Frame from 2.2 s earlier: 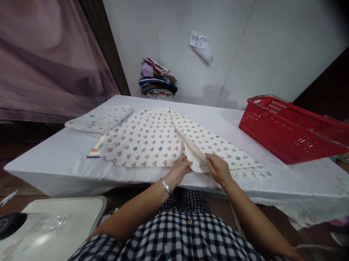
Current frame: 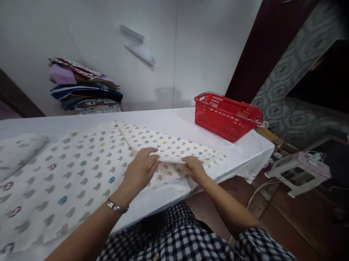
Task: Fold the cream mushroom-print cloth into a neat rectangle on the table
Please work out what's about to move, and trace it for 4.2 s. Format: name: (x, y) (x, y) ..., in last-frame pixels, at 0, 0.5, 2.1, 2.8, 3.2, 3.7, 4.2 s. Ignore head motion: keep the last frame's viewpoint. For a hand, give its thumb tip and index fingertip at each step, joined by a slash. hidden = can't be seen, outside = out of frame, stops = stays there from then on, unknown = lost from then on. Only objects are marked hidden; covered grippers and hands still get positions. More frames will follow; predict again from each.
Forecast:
cream mushroom-print cloth: (109, 170) (136, 161) (173, 150) (145, 140) (165, 152) (145, 143) (148, 161)
left hand: (158, 161)/(161, 159) (157, 104)/(156, 107) (188, 113)/(188, 114) (189, 117)/(189, 115) (187, 124)/(188, 122) (172, 139)/(175, 139) (131, 161)/(134, 156)
right hand: (186, 165)/(180, 161) (219, 152)/(216, 151) (230, 157)/(232, 162) (197, 131)/(194, 129) (199, 129)/(197, 130) (201, 127)/(200, 128) (188, 133)/(186, 135)

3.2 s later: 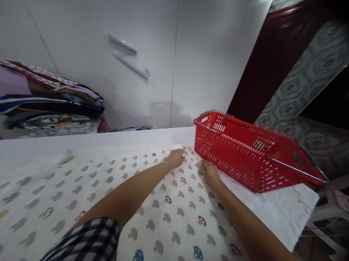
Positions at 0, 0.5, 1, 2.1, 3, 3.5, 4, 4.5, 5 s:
cream mushroom-print cloth: (145, 210) (104, 201) (94, 256) (106, 216) (107, 210) (109, 210) (98, 217) outside outside
left hand: (184, 157)/(186, 152) (156, 193)/(161, 191) outside/(58, 254) (76, 146)/(84, 145) (90, 151)/(92, 151) (90, 151)/(93, 150) (61, 153)/(68, 155) outside outside
right hand: (202, 165)/(199, 165) (205, 161)/(203, 160) (184, 175)/(182, 176) (153, 146)/(153, 146) (153, 144)/(154, 145) (155, 147)/(155, 146) (154, 143)/(155, 146) (183, 179)/(180, 173) outside

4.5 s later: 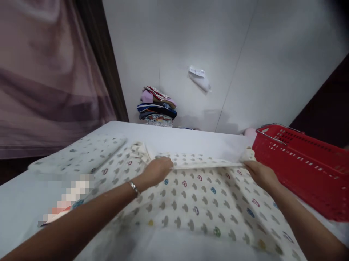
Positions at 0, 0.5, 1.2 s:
cream mushroom-print cloth: (194, 192) (202, 193) (199, 201)
left hand: (170, 168)/(170, 170) (192, 207)/(193, 208) (151, 231)/(153, 228)
right hand: (246, 167)/(241, 164) (206, 217)/(198, 199) (212, 228)/(207, 218)

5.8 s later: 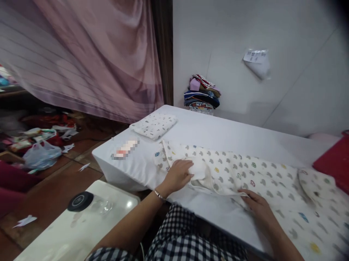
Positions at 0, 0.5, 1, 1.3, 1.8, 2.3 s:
cream mushroom-print cloth: (245, 181) (246, 180) (251, 187) (251, 188) (252, 193) (245, 196)
left hand: (191, 175)/(193, 166) (177, 175)/(175, 174) (185, 181)/(179, 183) (180, 171)/(176, 172) (182, 176)/(177, 176) (173, 179)/(173, 181)
right hand: (242, 195)/(238, 192) (233, 201)/(223, 189) (205, 164)/(204, 167) (212, 161)/(210, 162) (194, 171)/(191, 167) (182, 187)/(173, 181)

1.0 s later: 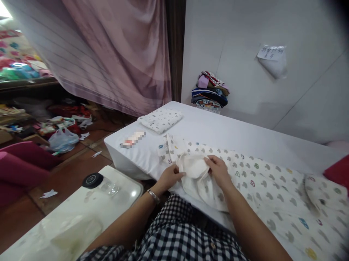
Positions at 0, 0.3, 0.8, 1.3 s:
cream mushroom-print cloth: (248, 185) (248, 186) (246, 188) (239, 190)
left hand: (185, 173)/(179, 174) (180, 164)/(177, 164) (181, 165)/(176, 166) (173, 168)/(172, 170)
right hand: (205, 159)/(204, 162) (212, 156)/(210, 157) (192, 163)/(190, 159) (180, 176)/(172, 170)

